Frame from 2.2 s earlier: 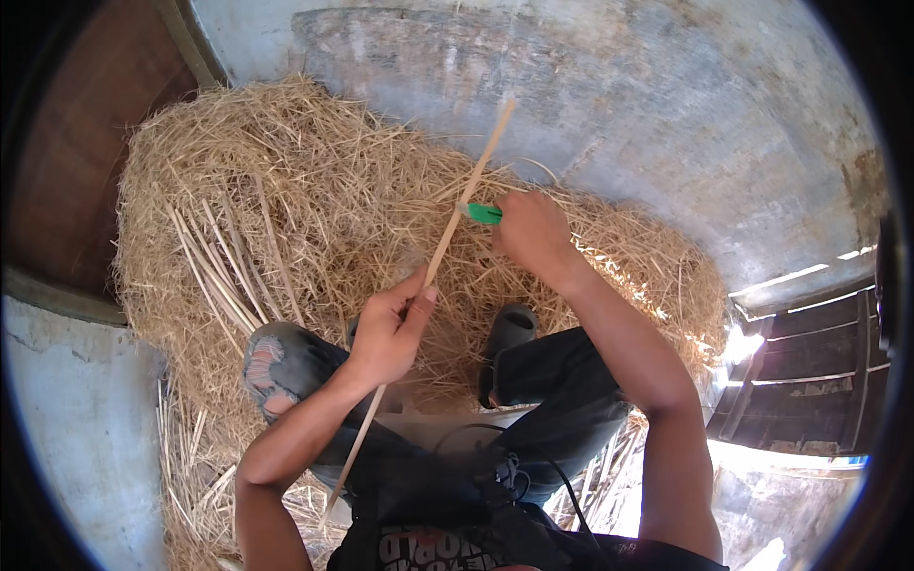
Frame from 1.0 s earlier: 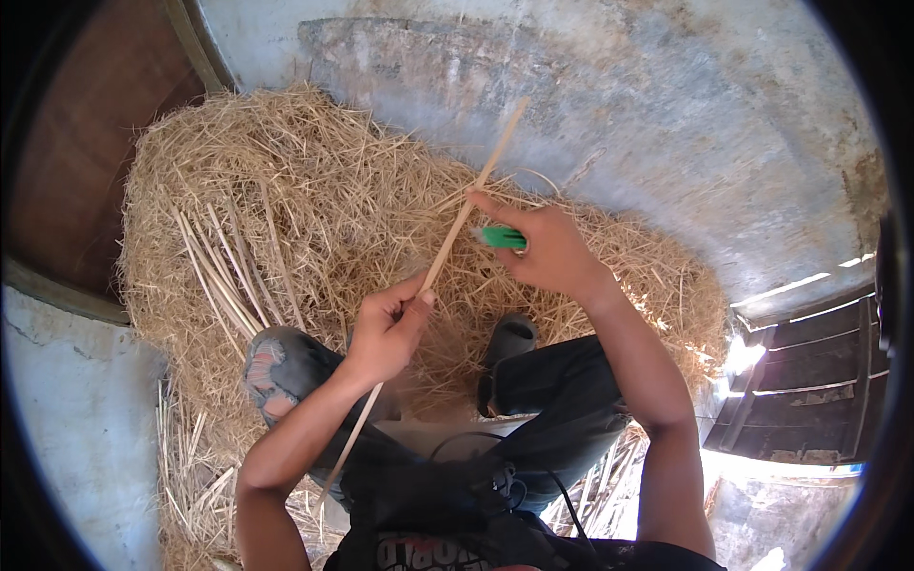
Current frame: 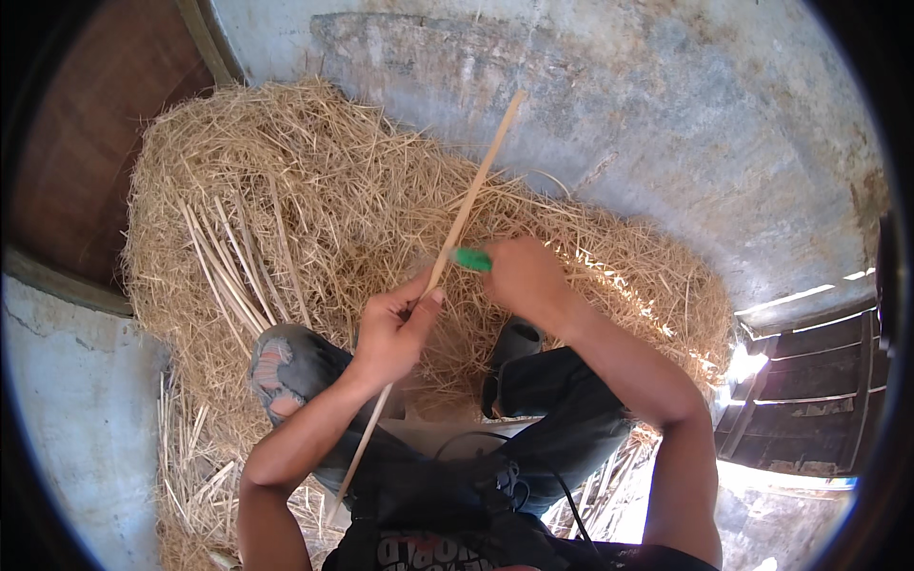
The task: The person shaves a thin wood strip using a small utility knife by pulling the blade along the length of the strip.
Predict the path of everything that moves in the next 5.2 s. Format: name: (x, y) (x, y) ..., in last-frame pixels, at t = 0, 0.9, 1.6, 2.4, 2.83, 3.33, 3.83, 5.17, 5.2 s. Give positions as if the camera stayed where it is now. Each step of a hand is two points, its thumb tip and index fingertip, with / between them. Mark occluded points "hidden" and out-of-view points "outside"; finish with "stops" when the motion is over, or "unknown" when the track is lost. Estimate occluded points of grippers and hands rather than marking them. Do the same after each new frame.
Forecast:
thin wood strip: (438, 268) (459, 275) (461, 283) (448, 274) (455, 281) (454, 282) (451, 278) (470, 293) (470, 293)
green utility knife: (481, 263) (607, 177) (548, 203) (511, 241) (532, 214) (512, 236) (523, 225) (597, 194) (596, 196)
left hand: (438, 297)/(438, 267) (454, 305)/(460, 275) (458, 313)/(459, 283) (448, 301)/(447, 273) (452, 309)/(451, 279) (448, 309)/(449, 277) (446, 303)/(440, 269) (461, 320)/(473, 296) (461, 321)/(473, 296)
right hand: (493, 273)/(492, 265) (587, 170)/(594, 167) (539, 195)/(556, 227) (510, 236)/(530, 274) (527, 204)/(538, 237) (506, 236)/(533, 279) (485, 232)/(498, 245) (573, 169)/(567, 177) (571, 173)/(567, 181)

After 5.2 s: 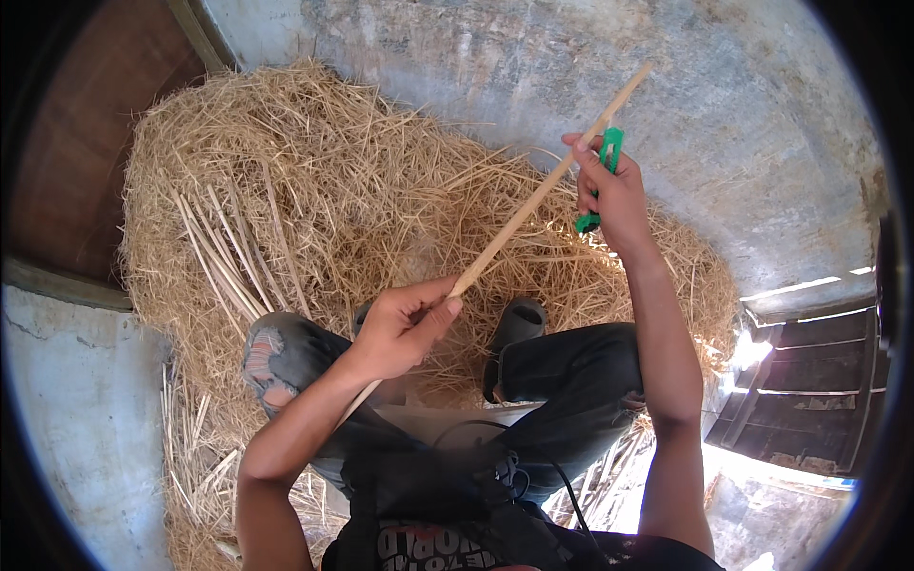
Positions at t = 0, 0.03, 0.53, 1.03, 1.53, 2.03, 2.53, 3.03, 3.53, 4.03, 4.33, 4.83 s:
thin wood strip: (466, 280) (465, 280) (466, 280) (453, 275) (434, 268) (441, 265) (407, 244) (448, 273) (442, 271) (430, 269) (435, 268) (439, 267)
green utility knife: (601, 174) (600, 177) (605, 175) (547, 216) (578, 192) (521, 245) (521, 233) (549, 192) (536, 195) (495, 230) (496, 234) (533, 213)
left hand: (456, 308)/(469, 282) (457, 309)/(469, 283) (454, 309)/(464, 281) (445, 299)/(451, 276) (434, 281)/(436, 261) (439, 275)/(437, 247) (407, 255)/(423, 261) (446, 287)/(458, 273) (440, 284)/(448, 261) (431, 284)/(436, 262) (435, 284)/(442, 261) (437, 282)/(433, 257)
right hand: (575, 148)/(568, 156) (573, 152)/(569, 161) (591, 189)/(601, 197) (548, 242)/(566, 243) (534, 199)/(542, 208) (493, 263)/(498, 255) (488, 267)/(503, 247) (542, 207)/(548, 206) (529, 215)/(534, 217) (493, 240)/(500, 232) (491, 247)/(506, 248) (490, 220)/(502, 232)

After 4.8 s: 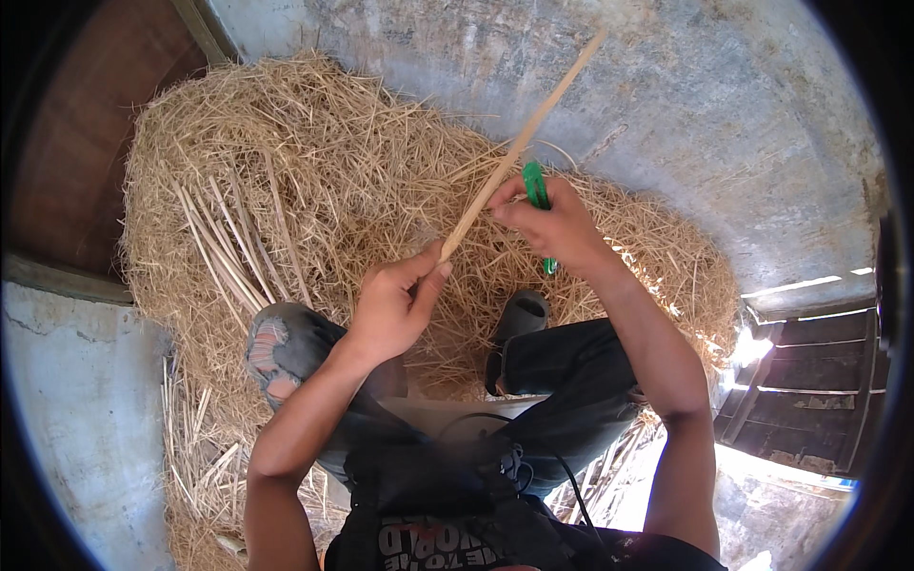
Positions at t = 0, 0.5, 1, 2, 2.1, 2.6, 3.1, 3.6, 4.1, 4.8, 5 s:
thin wood strip: (444, 257) (439, 250) (427, 242) (435, 259) (431, 256) (439, 268) (439, 259) (433, 262) (442, 259) (447, 269) (445, 260)
green utility knife: (540, 204) (510, 232) (517, 210) (478, 249) (484, 229) (629, 162) (483, 251) (490, 225) (501, 235) (554, 190) (501, 228)
left hand: (443, 272)/(439, 247) (437, 266)/(433, 245) (429, 251)/(440, 243) (434, 272)/(440, 259) (432, 269)/(439, 255) (439, 283)/(445, 258) (441, 274)/(444, 246) (436, 277)/(441, 255) (442, 272)/(439, 245) (443, 283)/(443, 258) (443, 275)/(440, 252)
right hand: (496, 210)/(509, 223) (477, 257)/(492, 259) (483, 229)/(501, 216) (488, 265)/(500, 262) (493, 246)/(504, 243) (617, 174)/(622, 186) (499, 265)/(508, 259) (502, 244)/(512, 240) (511, 248)/(520, 245) (551, 205)/(560, 209) (506, 247)/(517, 244)

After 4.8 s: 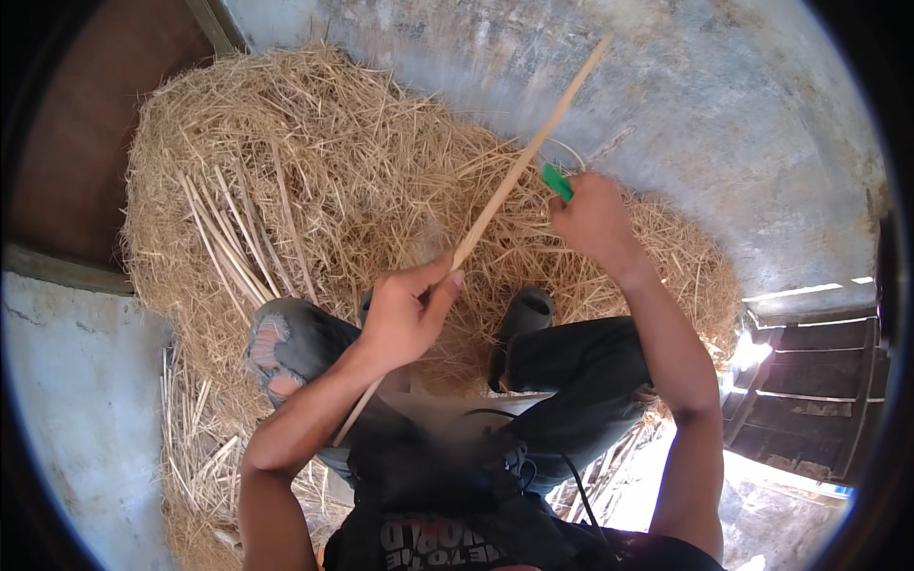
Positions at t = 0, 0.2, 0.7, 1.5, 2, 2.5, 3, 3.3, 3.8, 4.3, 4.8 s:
thin wood strip: (456, 266) (453, 256) (449, 259) (443, 256) (442, 259) (455, 270) (441, 261) (450, 267) (454, 273) (484, 295) (455, 319)
green utility knife: (563, 188) (509, 225) (520, 207) (492, 241) (483, 245) (598, 145) (489, 244) (559, 172) (607, 140) (643, 155) (580, 171)
left hand: (451, 280)/(452, 254) (452, 271)/(448, 248) (444, 275)/(450, 257) (447, 269)/(441, 242) (442, 273)/(438, 249) (451, 283)/(451, 253) (443, 272)/(441, 244) (448, 277)/(446, 249) (450, 288)/(443, 266) (483, 302)/(489, 309) (474, 283)/(494, 293)
right hand: (559, 203)/(569, 207) (515, 245)/(526, 242) (526, 228)/(535, 227) (510, 263)/(517, 256) (499, 263)/(509, 258) (588, 168)/(595, 177) (506, 262)/(514, 259) (559, 193)/(569, 200) (595, 161)/(596, 165) (635, 123)/(612, 134) (540, 158)/(529, 178)

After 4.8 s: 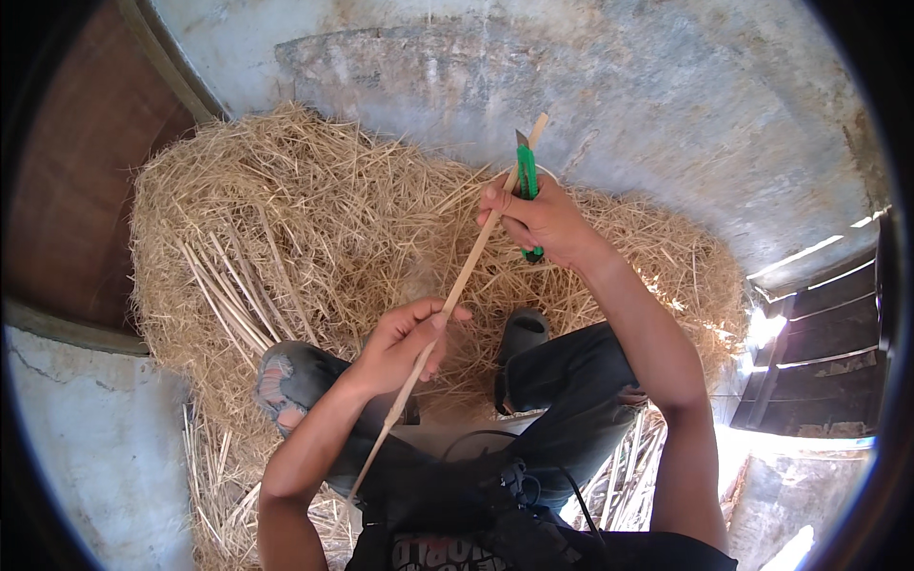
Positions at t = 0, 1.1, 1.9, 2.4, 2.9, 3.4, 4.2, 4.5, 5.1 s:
thin wood strip: (430, 347) (405, 323) (423, 318) (408, 314) (431, 330) (415, 318) (424, 327) (417, 337) (402, 324)
green utility knife: (528, 190) (480, 221) (592, 160) (466, 258) (581, 157) (499, 231) (564, 178) (515, 202) (454, 276)
left hand: (442, 312)/(466, 319) (402, 298)/(422, 320) (426, 306)/(450, 316) (414, 297)/(437, 300) (433, 321)/(451, 323) (424, 308)/(442, 301) (431, 315)/(443, 309) (432, 308)/(457, 307) (418, 300)/(435, 303)
right hand: (486, 186)/(483, 206) (489, 240)/(493, 234) (577, 172)/(585, 183) (484, 271)/(483, 265) (580, 174)/(584, 178) (508, 246)/(509, 240) (528, 165)/(525, 178) (476, 202)/(461, 207) (469, 293)/(477, 289)

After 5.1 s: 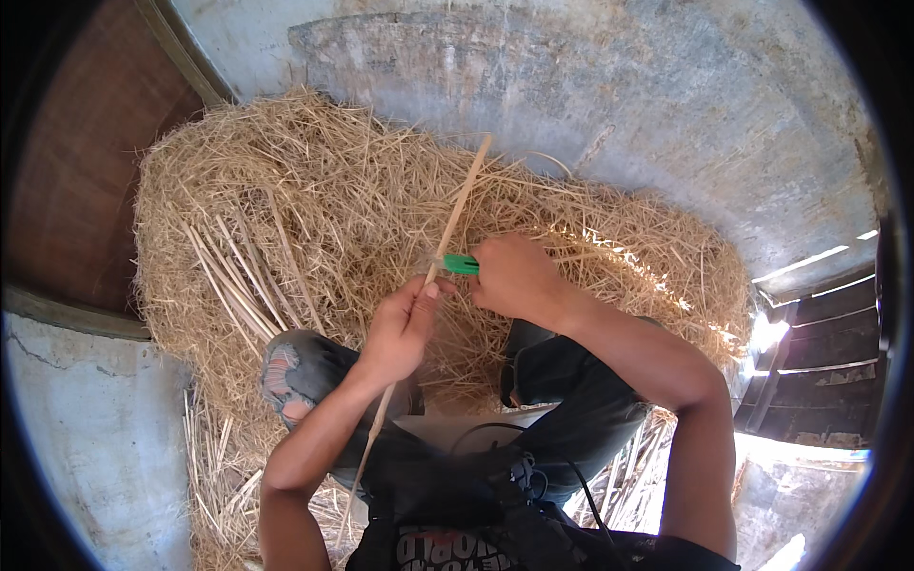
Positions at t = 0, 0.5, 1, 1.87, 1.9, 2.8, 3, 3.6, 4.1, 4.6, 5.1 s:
thin wood strip: (416, 313) (416, 328) (417, 317) (408, 308) (410, 309) (410, 312) (421, 315) (442, 313) stops
green utility knife: (468, 266) (557, 150) (475, 259) (578, 172) (574, 174) (580, 158) (526, 170) (546, 177) (545, 175) (551, 169) (555, 164)
left hand: (433, 288)/(449, 292) (436, 306)/(448, 305) (434, 293)/(445, 290) (425, 288)/(434, 283) (424, 287)/(433, 282) (427, 295)/(425, 278) (434, 302)/(434, 284) outside outside outside outside
right hand: (483, 282)/(491, 279) (557, 170)/(564, 176) (492, 268)/(496, 262) (577, 186)/(585, 188) (574, 191)/(581, 191) (547, 153)/(556, 169) (486, 162)/(488, 185) (512, 159)/(497, 189) (510, 161)/(496, 190) (516, 156)/(501, 186) (518, 152)/(502, 180)

